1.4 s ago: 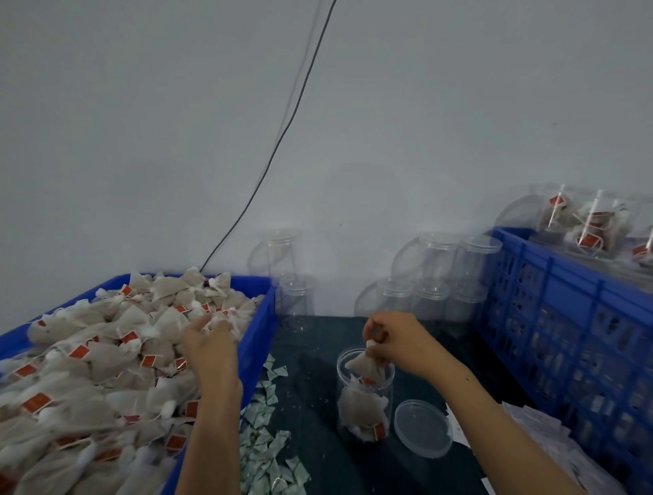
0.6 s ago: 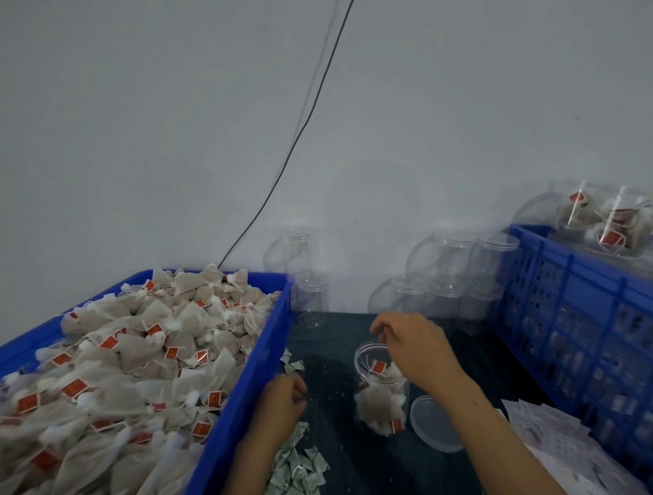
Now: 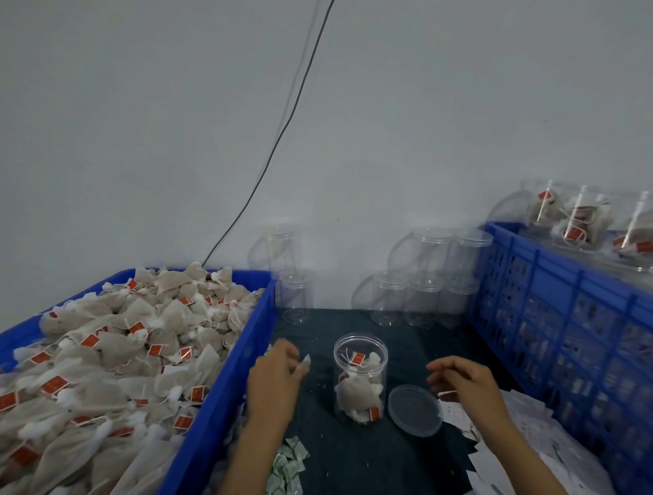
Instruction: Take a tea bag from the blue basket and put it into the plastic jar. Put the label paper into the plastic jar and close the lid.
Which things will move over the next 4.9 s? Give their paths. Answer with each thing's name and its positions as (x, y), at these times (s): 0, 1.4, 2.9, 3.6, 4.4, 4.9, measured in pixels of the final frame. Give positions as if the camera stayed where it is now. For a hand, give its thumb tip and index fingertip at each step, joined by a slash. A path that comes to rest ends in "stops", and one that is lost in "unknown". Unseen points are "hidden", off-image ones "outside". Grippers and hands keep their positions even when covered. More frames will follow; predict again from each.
white label paper: hidden (449, 405) (372, 359) (456, 406) (365, 381) (368, 375)
left hand: (306, 360)/(301, 353) (385, 421)/(342, 357) (389, 423)/(354, 359) (383, 420)/(344, 361) (390, 423)/(350, 358) (382, 419)/(345, 358)
right hand: (447, 373)/(428, 372) (468, 417)/(462, 417) (379, 354)/(385, 355) (471, 411)/(468, 413) (369, 362)/(363, 377) (394, 439)/(409, 365)

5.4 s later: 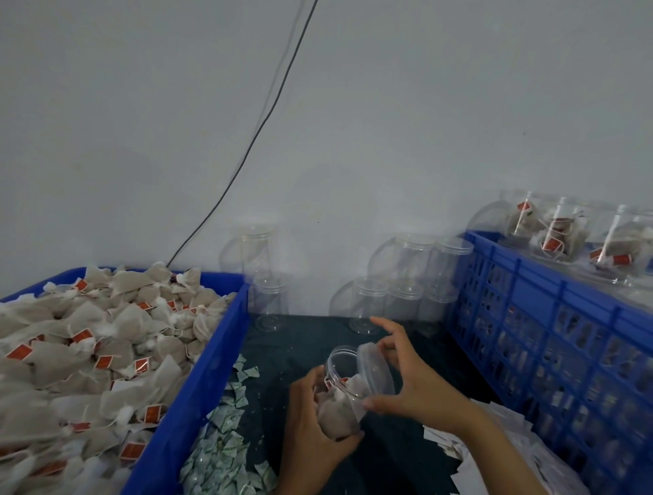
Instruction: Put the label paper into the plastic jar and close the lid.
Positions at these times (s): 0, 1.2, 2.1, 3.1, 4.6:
clear plastic jar: (345, 394) (346, 409) (340, 396) (334, 389) (323, 367)
clear plastic lid: (375, 374) (373, 366) (362, 363) (366, 367) (334, 326)
white label paper: (356, 391) (360, 397) (353, 394) hidden (337, 356)
left hand: (367, 445)/(328, 369) (318, 382)/(368, 405) (311, 383)/(352, 406) (316, 379)/(331, 375) (289, 372)/(316, 357)
right hand: (358, 407)/(370, 316) (353, 375)/(341, 342) (341, 368)/(334, 336) (347, 344)/(344, 334) (324, 392)/(373, 339)

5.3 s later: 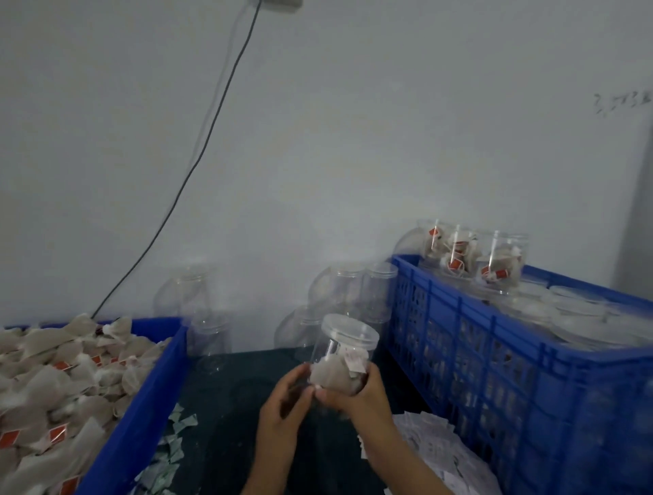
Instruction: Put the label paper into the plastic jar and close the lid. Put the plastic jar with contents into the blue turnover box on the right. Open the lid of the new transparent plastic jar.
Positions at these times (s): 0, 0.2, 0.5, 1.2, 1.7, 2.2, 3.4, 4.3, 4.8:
clear plastic jar: (341, 362) (388, 320) (466, 262) (544, 275) stops
clear plastic lid: (350, 331) (397, 287) (470, 230) (547, 245) stops
white label paper: (354, 360) (406, 315) (484, 253) (563, 260) (561, 261) (578, 259) hidden hidden hidden
clear plastic jar: (311, 332) (311, 332) (311, 332) (311, 332) (311, 332) (311, 332) (310, 335) (286, 380) (297, 413)
clear plastic lid: (311, 314) (311, 314) (311, 314) (311, 314) (311, 314) (311, 314) (311, 314) (290, 345) (316, 389)
left hand: (314, 394)/(312, 367) (357, 343)/(355, 319) (430, 288)/(433, 269) (497, 311)/(509, 280) (508, 313)/(512, 287) (445, 326)/(457, 317) (319, 353)/(294, 330) (302, 406)/(269, 367) (306, 452)/(276, 393)
right hand: (314, 398)/(344, 361) (360, 348)/(390, 312) (437, 288)/(476, 258) (520, 290)/(562, 274) (522, 285)/(577, 277) (472, 275)/(481, 250) (323, 350)/(325, 333) (303, 385)/(307, 379) (301, 394)/(322, 366)

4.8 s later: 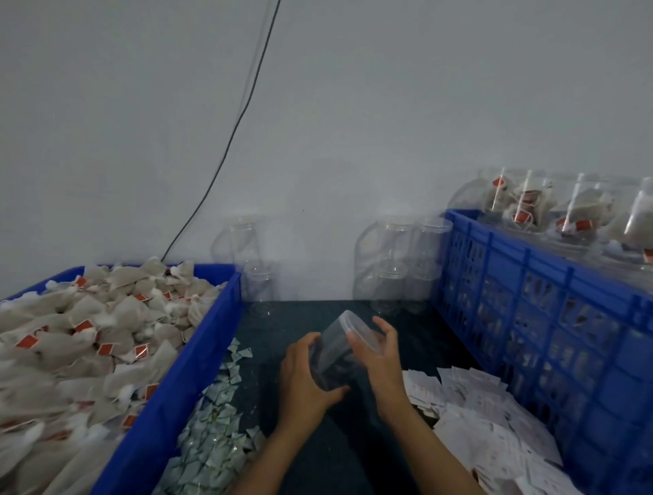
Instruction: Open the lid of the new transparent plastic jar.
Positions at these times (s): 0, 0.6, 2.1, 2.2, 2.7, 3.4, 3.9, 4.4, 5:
clear plastic jar: (342, 353) (328, 358) (327, 359) (325, 358) (329, 371) (331, 373) (329, 371) stops
clear plastic lid: (360, 333) (364, 348) (353, 347) (350, 346) (365, 368) (367, 371) (364, 366) (363, 364) (356, 361)
left hand: (350, 389)/(321, 334) (313, 349)/(305, 338) (298, 345)/(317, 358) (293, 345)/(314, 355) (311, 356)/(306, 344) (304, 355)/(310, 352) (305, 353)/(308, 352) (300, 353)/(306, 351) (297, 348)/(311, 353)
right hand: (346, 334)/(367, 313) (360, 340)/(355, 326) (343, 346)/(347, 317) (339, 353)/(342, 318) (358, 347)/(349, 340) (356, 359)/(363, 326) (354, 358)/(360, 331) (359, 367)/(368, 322) (340, 359)/(361, 314)

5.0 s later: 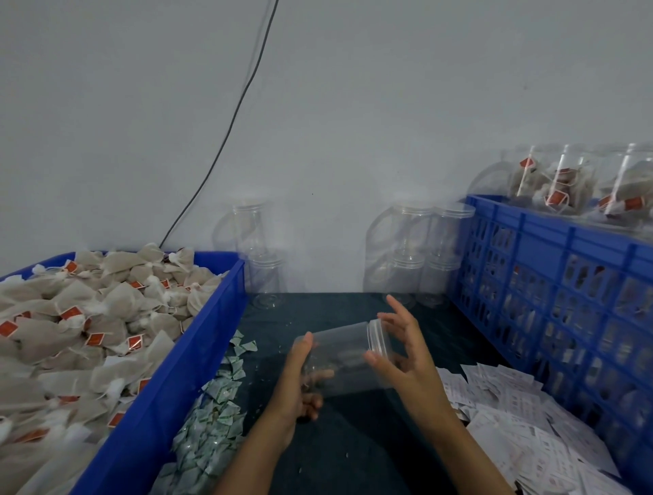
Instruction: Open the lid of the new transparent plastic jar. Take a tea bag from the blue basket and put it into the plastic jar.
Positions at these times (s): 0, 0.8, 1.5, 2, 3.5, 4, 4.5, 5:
clear plastic jar: (346, 359) (347, 361) (328, 347) (314, 337) (337, 369) stops
clear plastic lid: (381, 352) (383, 357) (393, 348) (385, 375) (392, 376) stops
left hand: (310, 337)/(325, 345) (319, 339)/(321, 346) (287, 333)/(314, 355) (273, 334)/(307, 352) (299, 379)/(317, 358) (266, 294)/(280, 278) (129, 314)/(141, 326) (75, 333)/(92, 329)
right hand: (362, 349)/(384, 300) (372, 336)/(396, 300) (373, 377)/(376, 311) (366, 389)/(397, 355) (359, 398)/(355, 355) (359, 292)/(337, 275) (204, 299)/(175, 286) (110, 383)/(123, 366)

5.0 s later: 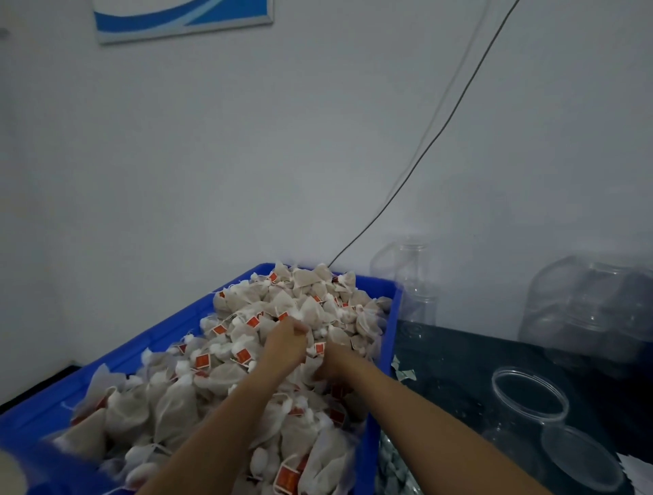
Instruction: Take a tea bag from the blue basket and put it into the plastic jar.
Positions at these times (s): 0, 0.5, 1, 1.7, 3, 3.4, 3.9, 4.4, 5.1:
bunch of tea bags: hidden (291, 339) (291, 343) (289, 336) (296, 314) (334, 305) (452, 308) (462, 331) (468, 334)
tea bag with orange tag: hidden hidden hidden hidden hidden hidden (492, 349) (534, 352) (528, 425)
left hand: (299, 336)/(308, 335) (282, 334)/(265, 316) (265, 369)/(262, 344) (289, 330)/(287, 304) (276, 298)/(270, 293) (324, 299)/(328, 299) (475, 306)/(454, 302) (487, 324)/(461, 314) (490, 328)/(470, 316)
right hand: (313, 379)/(316, 366) (307, 341)/(308, 344) (311, 320)/(312, 332) (289, 364)/(289, 333) (296, 333)/(297, 316) (331, 317)/(331, 298) (472, 336)/(450, 301) (524, 343)/(526, 308) (518, 349)/(515, 345)

